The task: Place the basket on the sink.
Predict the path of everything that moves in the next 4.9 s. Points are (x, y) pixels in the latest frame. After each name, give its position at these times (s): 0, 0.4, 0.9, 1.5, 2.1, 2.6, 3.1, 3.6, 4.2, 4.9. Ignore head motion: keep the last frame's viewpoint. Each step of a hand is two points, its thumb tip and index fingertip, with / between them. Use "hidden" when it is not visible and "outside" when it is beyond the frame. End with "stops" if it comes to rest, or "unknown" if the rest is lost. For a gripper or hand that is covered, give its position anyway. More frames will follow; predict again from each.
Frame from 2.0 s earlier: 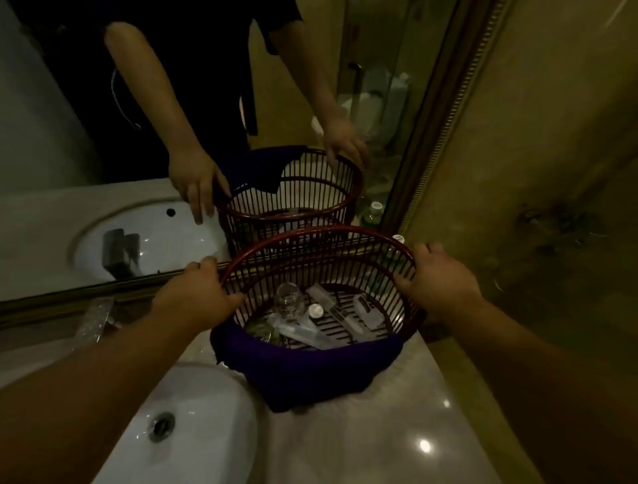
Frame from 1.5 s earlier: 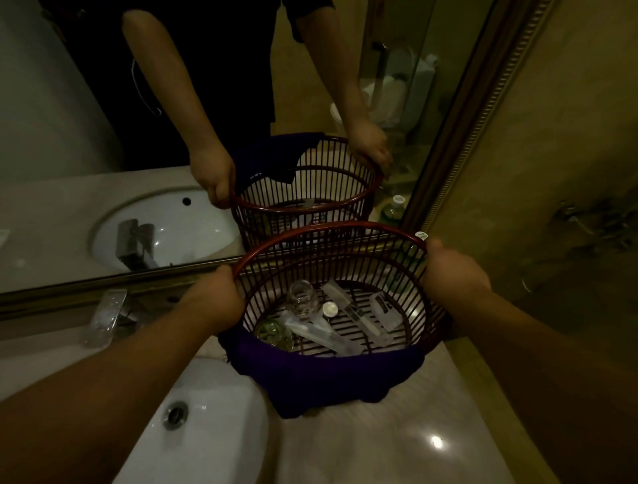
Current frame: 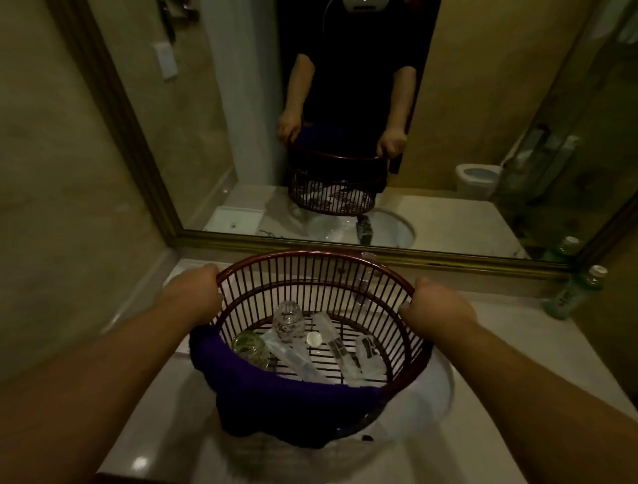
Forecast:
red slatted plastic basket: (314, 337) (242, 345) (159, 374) (122, 398) (122, 399) (121, 399) (119, 400) (124, 403) (133, 385) (134, 386)
green glass cup: (253, 350) (179, 368) (92, 389) (53, 413) (54, 412) (47, 410) (44, 410) (52, 407) (72, 395) (69, 390)
clear glass cup: (288, 319) (220, 332) (149, 355) (120, 376) (123, 375) (122, 374) (124, 373) (132, 373) (145, 372) (151, 368)
long white toiletry packet: (294, 359) (225, 370) (134, 400) (89, 426) (93, 428) (86, 424) (82, 426) (92, 420) (111, 403) (108, 398)
long toiletry packet with black label: (300, 347) (231, 358) (146, 388) (106, 414) (108, 442) (99, 442) (95, 445) (104, 450) hidden hidden
long toiletry packet with dark label: (338, 348) (275, 358) (218, 387) (201, 408) (208, 404) (216, 405) (223, 406) (227, 410) (233, 422) (245, 412)
small white sachet with black label: (370, 354) (295, 354) (204, 394) (163, 422) (164, 417) (159, 415) (155, 416) (165, 412) (181, 397) (176, 390)
small round wrapped soap: (314, 339) (245, 347) (172, 374) (144, 397) (150, 394) (151, 393) (153, 393) (161, 393) (172, 392) (179, 389)
left hand: (215, 293)/(215, 284) (138, 313)/(134, 308) (59, 333)/(58, 322) (26, 358)/(32, 343) (24, 359)/(27, 346) (26, 360)/(37, 337) (20, 366)/(31, 345) (76, 349)/(81, 314) (124, 330)/(129, 321) (129, 319)/(129, 315)
right hand: (402, 305)/(413, 299) (330, 304)/(333, 304) (261, 346)/(265, 344) (222, 373)/(226, 371) (224, 365)/(229, 365) (219, 365)/(228, 360) (218, 368)/(224, 361) (194, 357)/(204, 335) (155, 326)/(160, 315) (155, 319)/(162, 311)

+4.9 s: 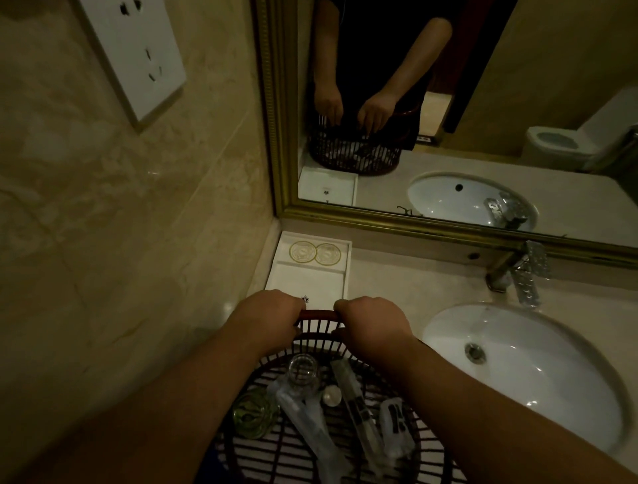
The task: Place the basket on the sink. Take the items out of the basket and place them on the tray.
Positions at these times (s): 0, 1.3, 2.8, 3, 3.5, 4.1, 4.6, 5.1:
red slatted plastic basket: (334, 411) (349, 407) (330, 351) (321, 352) (322, 355) (344, 412) stops
green glass cup: (255, 412) (265, 417) (292, 242) (288, 246) (290, 246) (296, 246) stops
right hand: (336, 325)/(340, 315) (282, 423)/(272, 388) (288, 245)/(292, 216) (284, 246)/(288, 218) (290, 247)/(294, 229) (299, 276)/(318, 286) (297, 389)/(284, 364) (311, 407)/(297, 357)

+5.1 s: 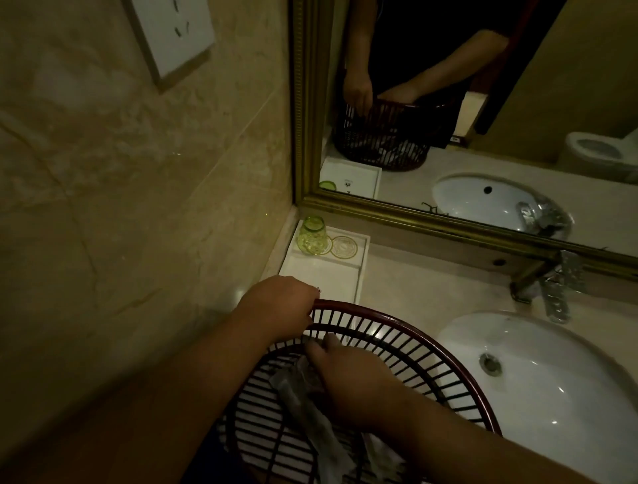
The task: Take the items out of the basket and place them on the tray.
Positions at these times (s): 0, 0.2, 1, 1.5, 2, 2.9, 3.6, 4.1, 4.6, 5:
red slatted plastic basket: (354, 409) (348, 414) (354, 395) (339, 377) (354, 390) (350, 419) (352, 414) (346, 414) (355, 401) (350, 388)
clear glass cup: (314, 371) (329, 342) (346, 239) stops
long white toiletry packet: (312, 421) (312, 421) (312, 421) (312, 421) (312, 421) (304, 413) (313, 403) (335, 390) (326, 245) (300, 274)
right hand: (316, 401)/(306, 348) (315, 363)/(317, 305) (341, 243)/(348, 218) (339, 239)/(344, 215) (342, 228)/(344, 221) (287, 408)/(297, 399) (321, 413)/(319, 397) (346, 393)/(317, 378) (339, 229)/(327, 230) (299, 270)/(300, 271)

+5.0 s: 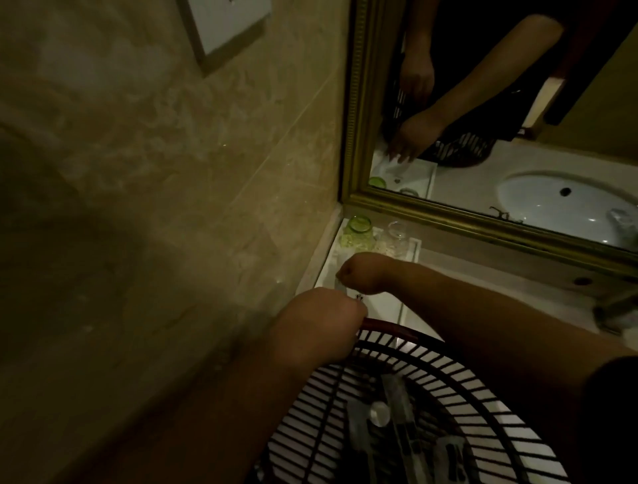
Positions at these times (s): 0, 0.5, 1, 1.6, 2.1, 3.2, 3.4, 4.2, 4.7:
red slatted plastic basket: (399, 424) (389, 413) (401, 448) (397, 460) (393, 455) (405, 433) (402, 421) (400, 439) (392, 462)
long white toiletry packet: (343, 279) (333, 270) (336, 272) stops
long toiletry packet with black label: (361, 451) (361, 451) (361, 451) (362, 470) (346, 451) (367, 275) (356, 282) (350, 285) (350, 285)
long toiletry packet with dark label: (405, 429) (405, 429) (405, 429) (405, 429) (405, 429) (405, 429) (405, 429) (405, 429) (411, 446)
right hand: (343, 277)/(343, 276) (334, 300)/(331, 275) (391, 291)/(394, 308) outside/(358, 476) (357, 472)/(358, 456) (371, 276)/(365, 274) (360, 296)/(352, 286) (382, 260)/(369, 262) (414, 465)/(414, 452)

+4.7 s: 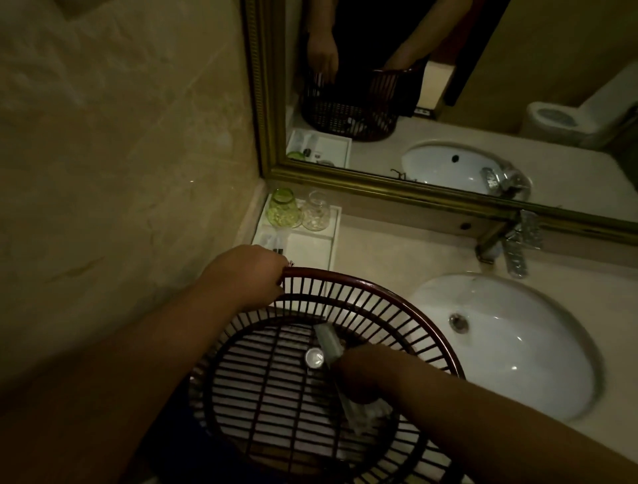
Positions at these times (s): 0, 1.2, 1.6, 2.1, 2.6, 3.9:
red slatted plastic basket: (321, 384) (318, 378) (325, 376) (320, 357) (324, 353) (322, 386)
long toiletry packet with dark label: (341, 374) (326, 341) (339, 245) (295, 249) (287, 256) (288, 258)
small white sachet with black label: (377, 407) (377, 407) (377, 407) (377, 407) (377, 407) (330, 367)
right hand: (343, 387)/(343, 379) (325, 346)/(322, 340) (326, 245)/(325, 246) (298, 258)/(308, 257) (293, 259)/(290, 257) (342, 371)/(339, 370)

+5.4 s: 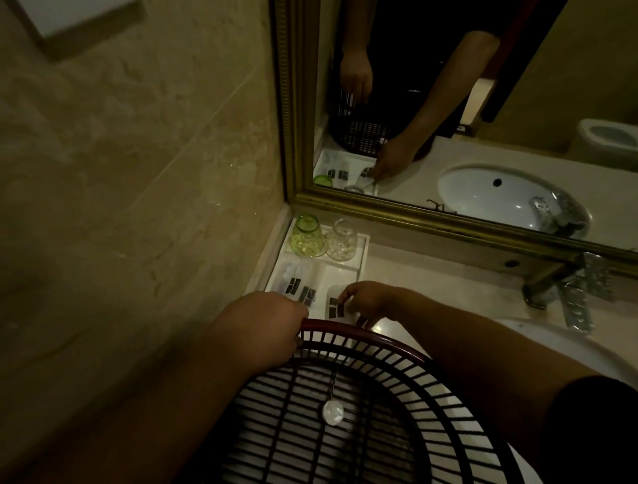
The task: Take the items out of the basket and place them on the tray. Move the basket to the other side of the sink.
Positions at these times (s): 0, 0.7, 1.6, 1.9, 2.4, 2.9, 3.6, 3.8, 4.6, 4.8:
red slatted plastic basket: (349, 424) (344, 459) (338, 455) (340, 454) (348, 442) (342, 415) (346, 433) (344, 440) (334, 466) (332, 464)
small round wrapped soap: (333, 411) (333, 411) (322, 409) (317, 407) (346, 264) (346, 274) (351, 277) stops
left hand: (301, 336)/(296, 327) (296, 335)/(296, 326) (299, 337)/(297, 331) (298, 336)/(295, 329) (300, 337)/(297, 331) (300, 335)/(297, 329) (302, 338)/(298, 329) (300, 337)/(297, 328) (297, 343)/(293, 331) (293, 348)/(282, 327)
right hand: (352, 312)/(341, 309) (320, 435)/(322, 426) (320, 414)/(316, 386) (318, 414)/(317, 410) (354, 263)/(347, 262) (350, 280)/(345, 276) (365, 284)/(355, 277) (368, 285)/(362, 294) (483, 450)/(480, 438) (487, 449)/(479, 433)

